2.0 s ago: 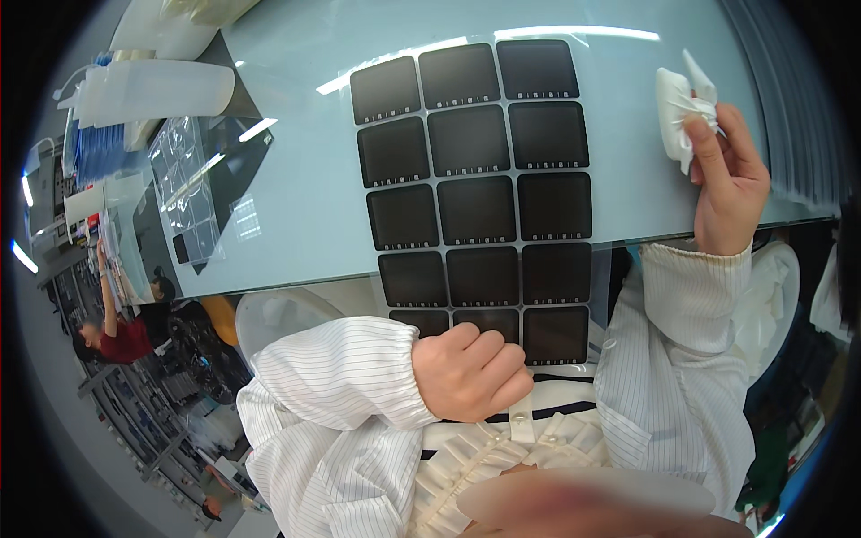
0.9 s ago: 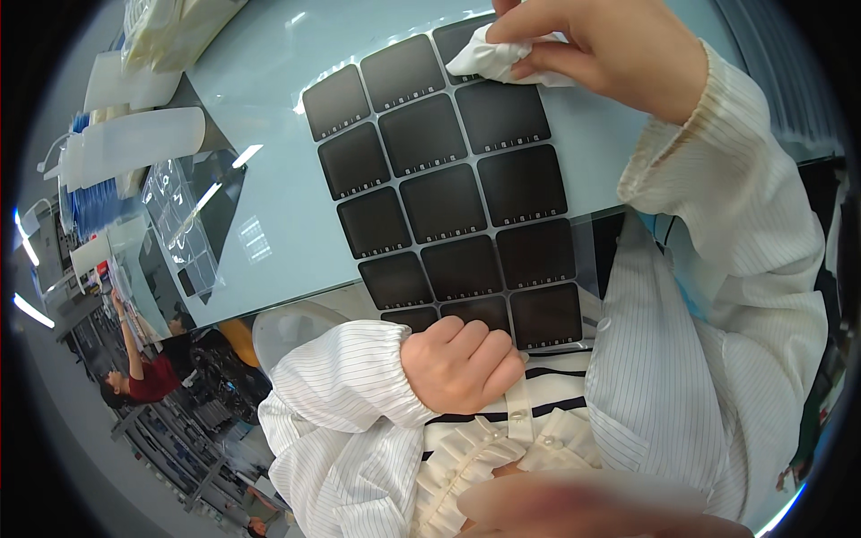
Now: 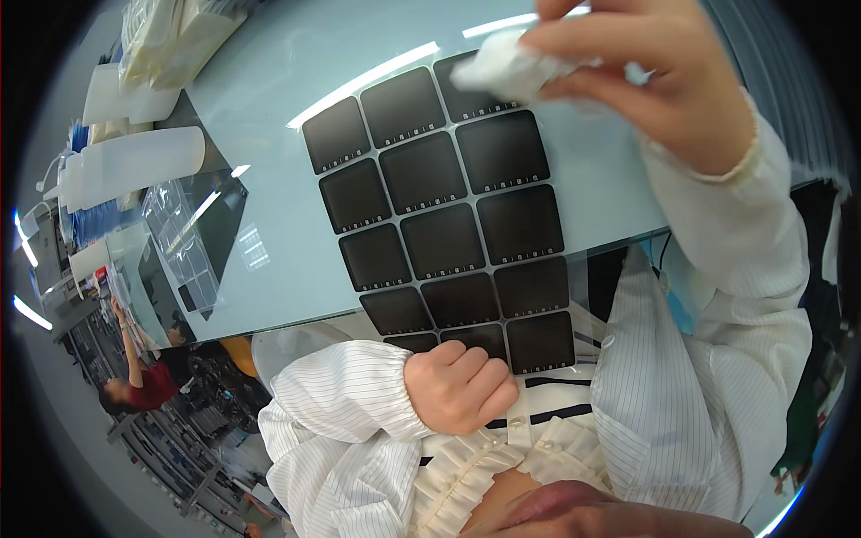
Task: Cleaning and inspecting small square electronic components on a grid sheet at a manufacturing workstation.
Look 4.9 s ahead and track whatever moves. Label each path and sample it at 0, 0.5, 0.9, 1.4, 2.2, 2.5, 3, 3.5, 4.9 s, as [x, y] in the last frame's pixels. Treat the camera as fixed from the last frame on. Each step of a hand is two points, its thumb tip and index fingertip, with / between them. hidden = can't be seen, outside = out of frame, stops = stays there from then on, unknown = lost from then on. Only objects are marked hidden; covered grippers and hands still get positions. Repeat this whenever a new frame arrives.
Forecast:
crumpled white wiping cloth: [509, 67] [494, 121] [522, 118] [554, 117] [338, 131] [367, 89] [357, 93] [337, 124] [330, 134]
left hand: [499, 375]/[474, 388] [487, 386]/[486, 380] [471, 375]/[461, 372] [347, 249]/[324, 183] [350, 241]/[332, 200] [346, 241]/[321, 196] [351, 234]/[315, 197] [350, 235]/[321, 206] [346, 234]/[322, 205]
right hand: [557, 75]/[528, 44] [536, 114]/[501, 102] [568, 102]/[520, 101] [599, 104]/[551, 97] [360, 124]/[339, 112] [376, 96]/[370, 79] [365, 103]/[366, 85] [348, 120]/[343, 105] [338, 117]/[334, 96]

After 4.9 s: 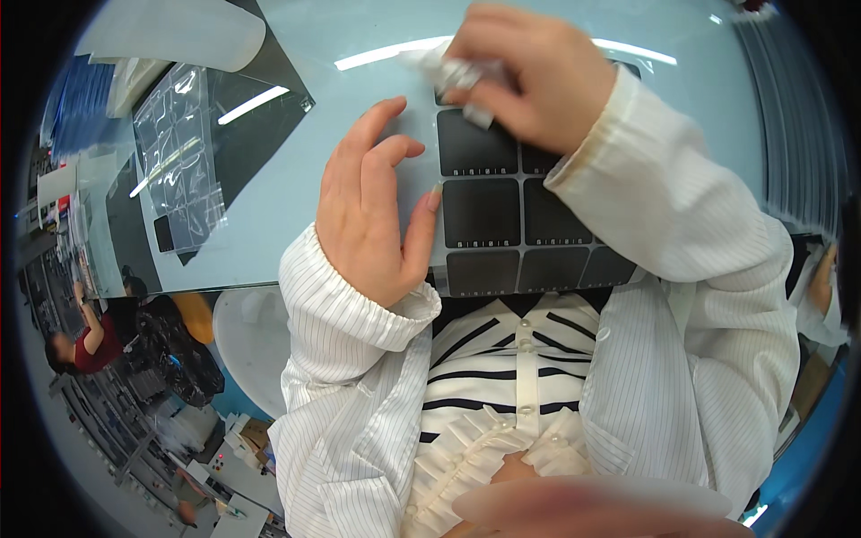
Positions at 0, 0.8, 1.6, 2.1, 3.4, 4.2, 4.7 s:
clear sheet with a grid of black square panels: [554, 213] [554, 213] [559, 210] [546, 211] [562, 211] [536, 197] [530, 171]
crumpled white wiping cloth: [457, 77] [472, 72] [598, 38] [432, 184] [723, 93] [722, 104] [722, 104]
left hand: [418, 189]/[415, 147] [414, 189]/[428, 141] [412, 177]/[426, 118] [380, 150]/[389, 84] [398, 157]/[390, 85] [396, 169]/[384, 90] [389, 152]/[386, 85]
right hand: [475, 64]/[480, 42] [493, 70]/[500, 49] [609, 42]/[610, 24] [465, 191]/[453, 172] [729, 107]/[738, 86] [560, 330]/[546, 299] [563, 321]/[556, 304]

